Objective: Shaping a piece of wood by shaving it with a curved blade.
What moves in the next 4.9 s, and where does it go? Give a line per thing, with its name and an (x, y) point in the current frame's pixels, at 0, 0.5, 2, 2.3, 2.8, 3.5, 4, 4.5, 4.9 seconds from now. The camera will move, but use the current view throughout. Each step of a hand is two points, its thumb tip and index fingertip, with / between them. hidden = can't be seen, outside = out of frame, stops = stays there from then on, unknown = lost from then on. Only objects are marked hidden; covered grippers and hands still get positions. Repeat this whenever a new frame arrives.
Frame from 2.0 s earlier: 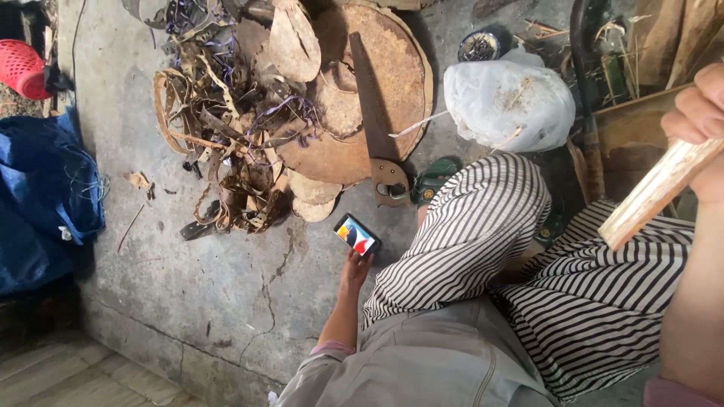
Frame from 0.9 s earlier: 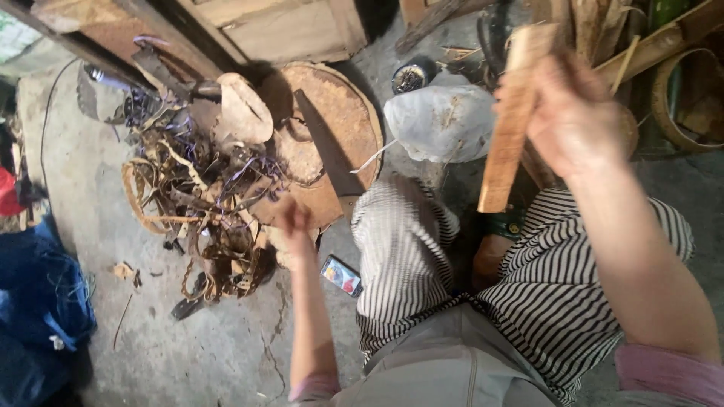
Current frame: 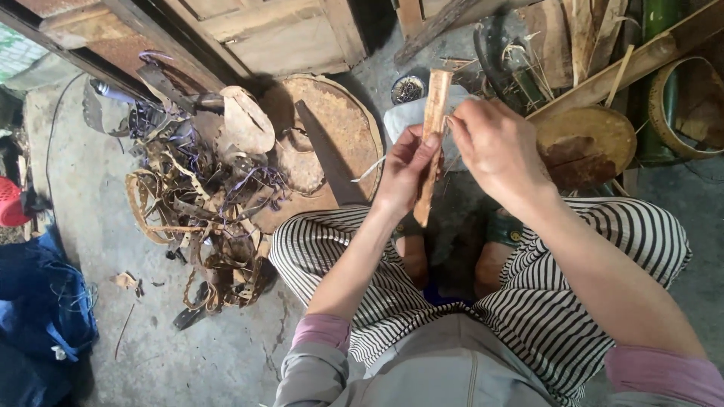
flat split piece of wood: (431, 147) (425, 148) (378, 42) (423, 77) (421, 86) (429, 98) (432, 109) stops
long-handled curved billhook blade: (525, 127) (525, 127) (525, 127) (525, 127) (539, 117) (506, 111) (504, 155) (505, 160) (506, 162)
left hand: (433, 136)/(440, 130) (433, 153)/(430, 142) (399, 63)/(400, 53) (436, 81)/(434, 84) (425, 92)/(412, 76) (415, 92)/(421, 103) (405, 108)/(414, 110) (402, 108)/(418, 106) (409, 108)/(414, 107)
right hand: (451, 121)/(458, 123) (443, 134)/(457, 164) (517, 147)/(526, 143) (515, 155)/(533, 147) (532, 142)/(538, 140) (493, 153)/(489, 159) (480, 184)/(488, 176) (483, 191)/(491, 180) (487, 194)/(494, 186)

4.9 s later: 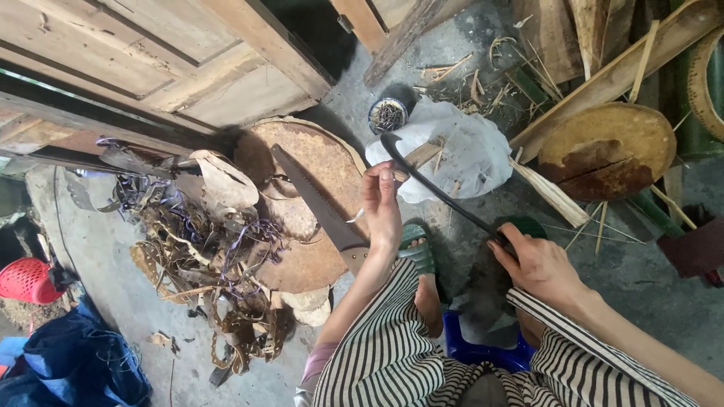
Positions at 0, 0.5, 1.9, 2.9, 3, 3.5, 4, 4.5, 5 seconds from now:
flat split piece of wood: (412, 161) (415, 158) (407, 163) (410, 165) (410, 162) (412, 166) (411, 173) (439, 188) (401, 157)
long-handled curved billhook blade: (506, 243) (508, 240) (505, 237) (509, 239) (507, 224) (511, 226) (520, 220) (509, 188) (523, 180)
left hand: (381, 173)/(388, 167) (389, 173)/(391, 172) (389, 175)/(391, 171) (390, 174)/(393, 172) (389, 175)/(392, 172) (395, 175)/(396, 172) (386, 187)/(381, 170) (452, 234)/(443, 185) (397, 163)/(394, 150)
right hand: (492, 251)/(501, 236) (492, 249)/(503, 230) (495, 244)/(505, 235) (491, 246)/(504, 230) (495, 238)/(509, 223) (499, 235)/(511, 221) (501, 223)/(512, 211) (477, 191)/(470, 181) (493, 187)/(499, 165)

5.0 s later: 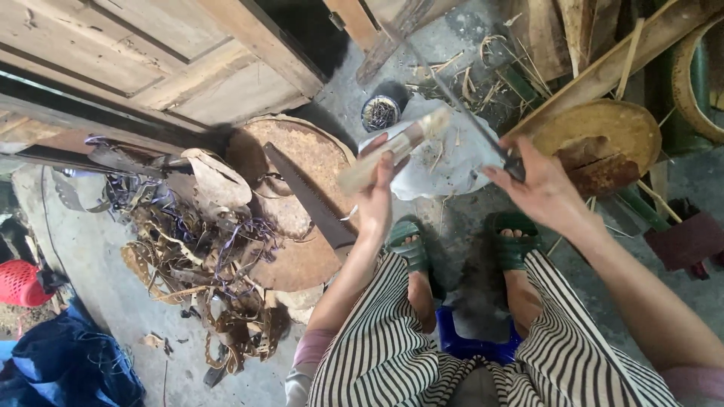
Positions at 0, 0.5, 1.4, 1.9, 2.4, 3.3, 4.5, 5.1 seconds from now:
flat split piece of wood: (396, 149) (410, 163) (422, 144) (421, 145) (421, 148) (420, 152) stops
long-handled curved billhook blade: (517, 172) (497, 208) (497, 187) (504, 187) (497, 192) (496, 184) (495, 179) (493, 188)
left hand: (393, 156)/(389, 143) (409, 167)/(406, 155) (422, 147)/(423, 136) (417, 149)/(418, 140) (419, 153)/(419, 144) (418, 158)/(418, 148) (424, 161)/(422, 150) (426, 160)/(424, 150)
right hand: (488, 178)/(493, 158) (482, 211)/(493, 203) (478, 187)/(490, 182) (485, 188)/(495, 182) (480, 193)/(491, 191) (480, 181)/(488, 176) (478, 180)/(489, 183) (478, 192)/(495, 185)

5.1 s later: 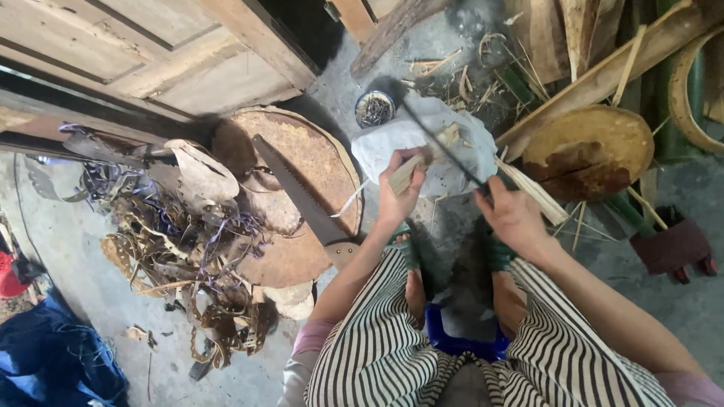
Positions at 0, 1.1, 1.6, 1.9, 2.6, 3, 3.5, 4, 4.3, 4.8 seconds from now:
flat split piece of wood: (421, 159) (407, 159) (415, 167) (414, 171) (407, 176) (412, 167) (409, 174) (406, 188) (419, 198) (432, 163)
long-handled curved billhook blade: (489, 194) (530, 162) (546, 139) (539, 195) stops
left hand: (424, 165)/(422, 155) (390, 168)/(391, 154) (398, 176)/(399, 169) (398, 175)/(393, 168) (389, 176)/(390, 171) (401, 170)/(405, 174) (411, 185)/(414, 196) (397, 194)/(385, 206) (295, 193)/(292, 187) (394, 179)/(391, 145)
right hand: (474, 198)/(490, 192) (513, 168)/(533, 168) (532, 139)/(542, 120) (480, 158)/(475, 148) (471, 179)/(456, 165) (455, 193)/(451, 172) (444, 207)/(440, 173) (435, 220)/(428, 188) (443, 221)/(437, 190) (450, 200)/(451, 167)

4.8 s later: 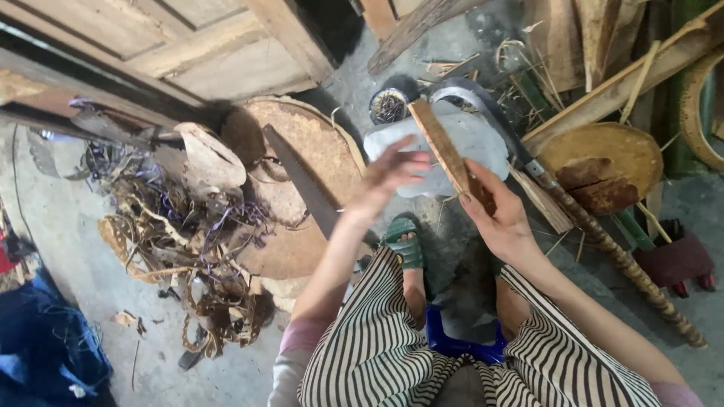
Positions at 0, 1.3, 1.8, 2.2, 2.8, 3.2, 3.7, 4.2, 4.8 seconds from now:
flat split piece of wood: (449, 156) (417, 161) (408, 163) (410, 169) (386, 165) (406, 192) (419, 191) (421, 228) (463, 223)
left hand: (411, 170)/(407, 137) (441, 172)/(430, 151) (422, 173)/(416, 149) (427, 178)/(420, 150) (396, 178)/(388, 153) (443, 192)/(439, 173) (449, 189)/(447, 172) (430, 237)/(439, 235) (375, 263)/(398, 231)
right hand: (465, 194)/(468, 161) (465, 185)/(465, 173) (511, 164)/(509, 164) (487, 167)/(488, 161) (559, 141)/(558, 127) (480, 160)/(476, 153) (486, 155)/(492, 157) (500, 165)/(494, 134) (549, 216)/(528, 167)

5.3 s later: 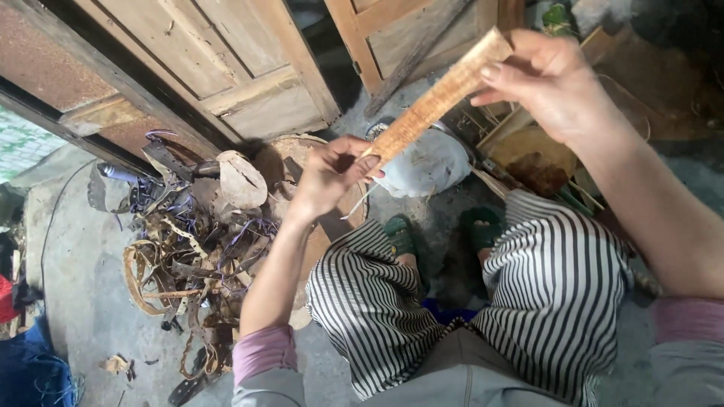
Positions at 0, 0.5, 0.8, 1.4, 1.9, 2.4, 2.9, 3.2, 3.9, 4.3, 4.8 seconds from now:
flat split piece of wood: (433, 102) (461, 102) (439, 87) (408, 105) (426, 111) (420, 116) (419, 123) (428, 119) (409, 103) (419, 114) (424, 121)
long-handled curved billhook blade: (526, 187) (526, 187) (526, 187) (526, 187) (526, 187) (498, 172) (499, 163) (509, 133) (499, 132) (503, 138) (512, 140)
left hand: (374, 164)/(381, 155) (393, 154)/(404, 140) (412, 117)/(426, 118) (409, 118)/(414, 116) (426, 131)/(429, 123) (424, 139)/(426, 128) (419, 137)/(424, 129) (419, 130)/(431, 128) (391, 121)/(409, 121) (399, 130)/(415, 130) (405, 135)/(420, 134)
right hand: (484, 76)/(471, 66) (515, 65)/(504, 56) (512, 50)/(503, 26) (533, 190)/(541, 190) (501, 188)/(512, 176) (489, 176)/(502, 169) (494, 163)/(501, 164) (504, 137)/(512, 137) (485, 141)/(495, 128) (492, 149)/(504, 137) (507, 143)/(521, 137)

